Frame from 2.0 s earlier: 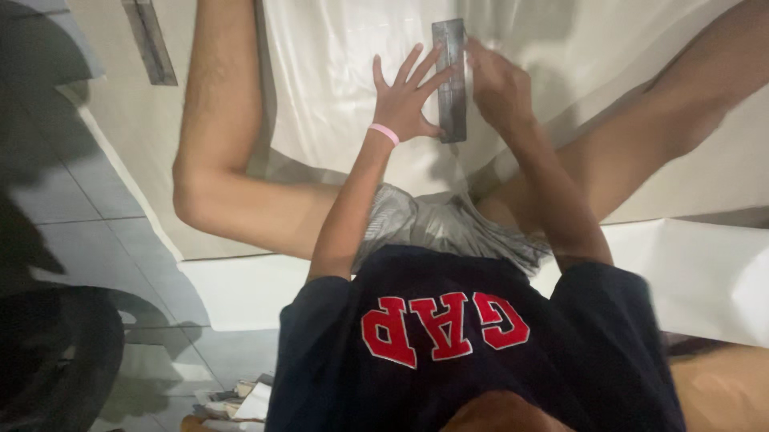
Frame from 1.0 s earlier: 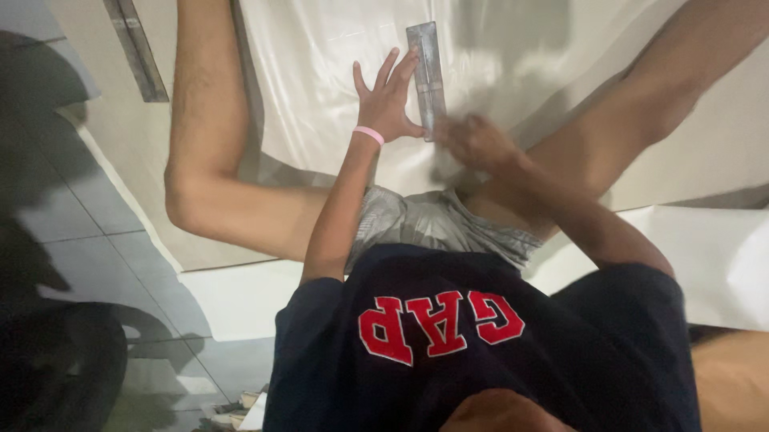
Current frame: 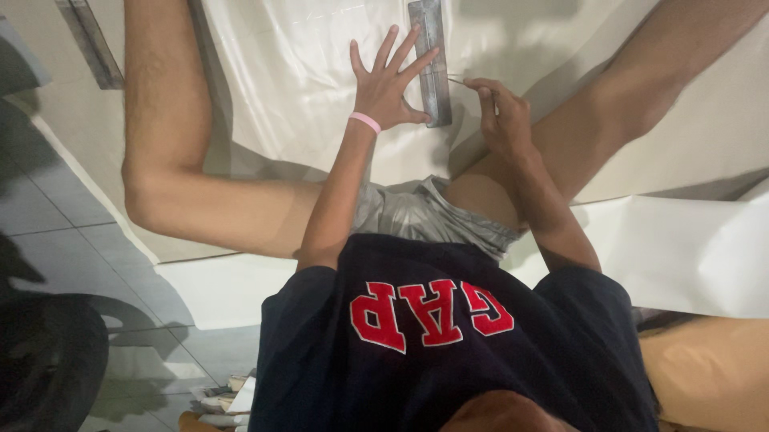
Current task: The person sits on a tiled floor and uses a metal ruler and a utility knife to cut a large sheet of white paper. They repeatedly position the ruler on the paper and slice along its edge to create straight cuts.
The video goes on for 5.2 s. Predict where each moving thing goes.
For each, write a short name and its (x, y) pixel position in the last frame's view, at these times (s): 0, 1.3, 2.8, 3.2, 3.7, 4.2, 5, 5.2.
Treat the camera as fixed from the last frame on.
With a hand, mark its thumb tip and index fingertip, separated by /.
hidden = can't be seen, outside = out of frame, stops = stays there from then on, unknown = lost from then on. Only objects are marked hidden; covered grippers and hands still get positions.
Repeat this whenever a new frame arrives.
dark gray metal ruler: (431, 64) (432, 61) (464, 58) (464, 58) (464, 54) (463, 60) (397, 13) (468, 45)
slim utility knife: (459, 82) (443, 127) (490, 82) (495, 67) hidden hidden hidden hidden
left hand: (427, 129)/(438, 51) (426, 128)/(438, 52) (453, 125)/(470, 44) (454, 123)/(469, 45) (454, 122)/(469, 43) (453, 123)/(466, 43) (411, 39)/(395, 29) (462, 47)/(453, 29)
right hand: (482, 85)/(471, 81) (462, 154)/(446, 132) (511, 92)/(501, 85) (518, 72)/(506, 66) (493, 117)/(481, 106) (510, 111)/(493, 98) outside (554, 35)/(556, 24)

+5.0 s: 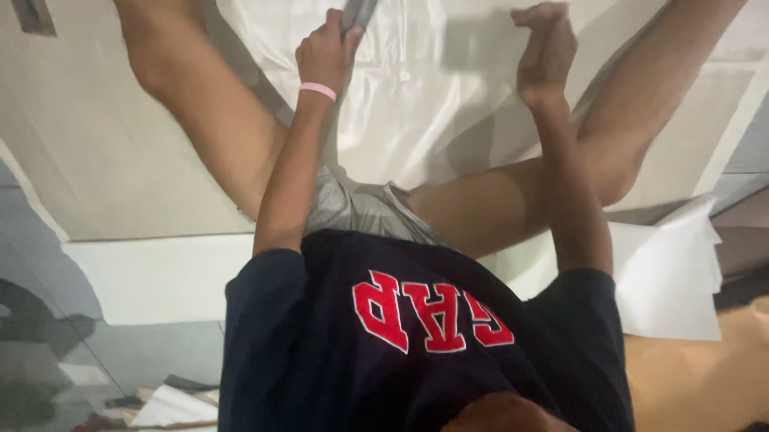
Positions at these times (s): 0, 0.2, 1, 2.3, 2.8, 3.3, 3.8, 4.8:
dark gray metal ruler: (358, 10) (423, 51) (446, 58) (445, 59) (446, 58) (447, 62) (447, 63) (476, 62)
slim utility knife: hidden hidden hidden hidden (470, 4) (444, 123) (462, 104) (504, 61)
left hand: (370, 36)/(355, 25) (417, 52)/(410, 34) (430, 113)/(433, 40) (431, 118)/(450, 30) (430, 118)/(450, 34) (432, 117)/(450, 34) (434, 119)/(440, 33) (461, 117)/(482, 41)
right hand: (535, 20)/(525, 20) (499, 54)/(502, 44) (449, 125)/(462, 65) (500, 21)/(492, 8) (481, 30)/(474, 11) (462, 135)/(448, 127) (470, 67)/(461, 53) (528, 71)/(516, 64)

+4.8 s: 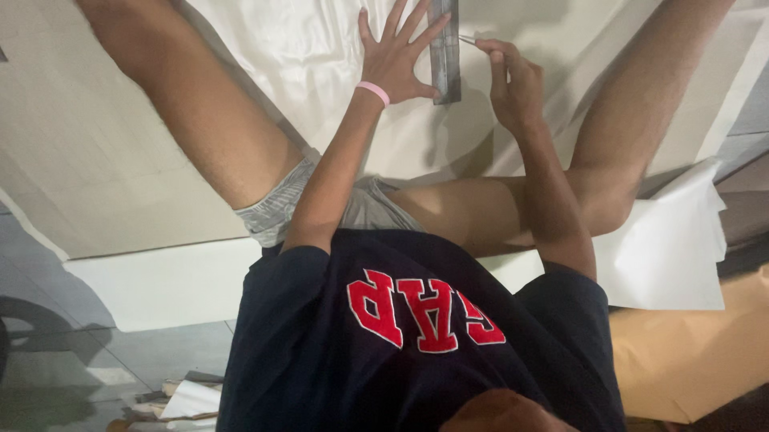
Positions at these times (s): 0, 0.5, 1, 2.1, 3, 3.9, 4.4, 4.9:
slim utility knife: (470, 40) (469, 41) hidden hidden hidden (425, 106) stops
left hand: (434, 101)/(447, 16) (433, 105)/(446, 18) (433, 104)/(445, 19) (435, 102)/(429, 8) (372, 128)/(358, 86) (261, 166)/(216, 137) (285, 155)/(276, 114) (353, 144)/(367, 102)
right hand: (496, 49)/(484, 42) (494, 49)/(482, 43) outside (482, 40)/(472, 29) (495, 52)/(491, 57) (428, 113)/(431, 103) (425, 115)/(427, 101) (435, 112)/(434, 97)

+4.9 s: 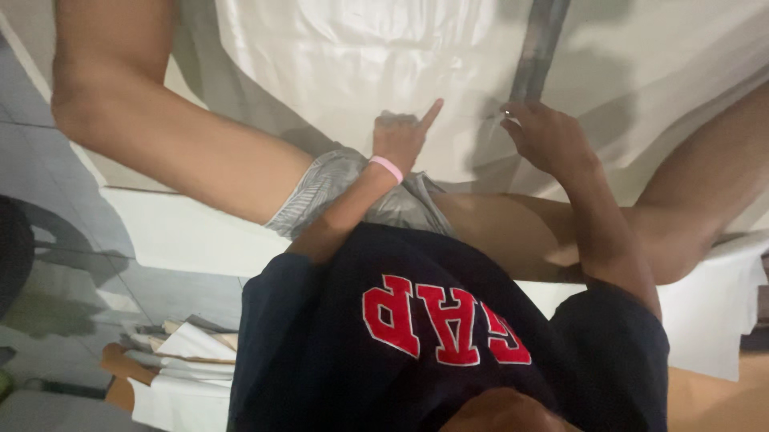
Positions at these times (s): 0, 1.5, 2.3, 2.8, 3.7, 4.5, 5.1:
dark gray metal ruler: (540, 44) (569, 60) (567, 62) (567, 60) (571, 55) (568, 62) (567, 62)
slim utility knife: (501, 115) hidden hidden hidden hidden (557, 126) (597, 98)
left hand: (412, 138)/(439, 100) (543, 106)/(565, 32) (543, 106)/(564, 31) (543, 102)/(563, 33) (547, 103)/(589, 24) (542, 103)/(588, 24) (542, 100)/(570, 14)
right hand: (508, 126)/(509, 110) (565, 116)/(596, 61) (561, 116)/(592, 62) (568, 110)/(598, 59) (601, 95)/(595, 67) (574, 141)/(564, 128) (617, 52)/(611, 37)

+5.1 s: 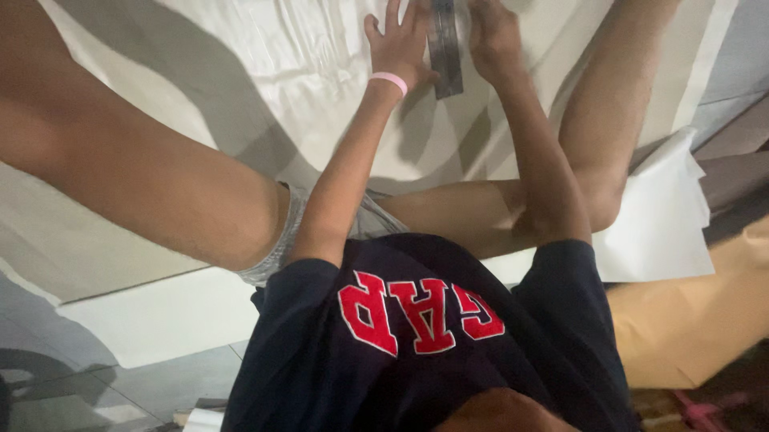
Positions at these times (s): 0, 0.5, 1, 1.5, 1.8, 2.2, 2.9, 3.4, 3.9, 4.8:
dark gray metal ruler: (445, 40) (402, 31) outside outside stops
slim utility knife: (471, 65) (494, 28) hidden hidden hidden hidden hidden hidden hidden hidden
light silver ruler with black markings: hidden hidden hidden outside outside outside (274, 53) (453, 22) (455, 22) (500, 25)
left hand: (436, 81)/outside (404, 57)/(395, 0) outside outside outside outside (317, 91)/(246, 23) (412, 110)/(399, 77) (455, 112)/(447, 66) (450, 44)/(443, 22)
right hand: (475, 18)/(463, 7) (513, 54)/(500, 40) (483, 54)/(473, 51) (375, 69)/(373, 33) (369, 60)/(369, 30) (314, 30)/(296, 3) (547, 159)/(553, 156) (584, 168)/(591, 164) (572, 147)/(584, 139) (508, 100)/(531, 60)

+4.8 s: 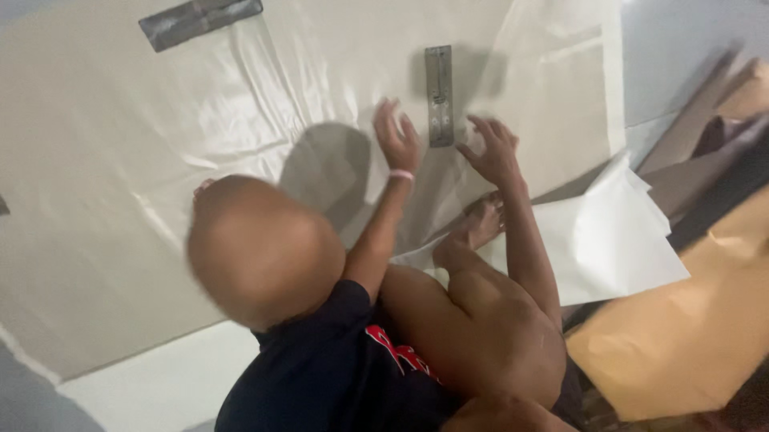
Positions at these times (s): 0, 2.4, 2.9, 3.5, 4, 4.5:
slim utility knife: hidden hidden hidden (441, 129) (435, 78) (442, 96)
light silver ruler with black markings: (440, 96) (411, 86) (412, 86) (409, 80) stops
right hand: (460, 150)/(471, 117) (430, 128)/(428, 86) (454, 68)/(458, 63) (454, 139)/(442, 135) (448, 84)/(437, 80) (455, 102)/(444, 97)

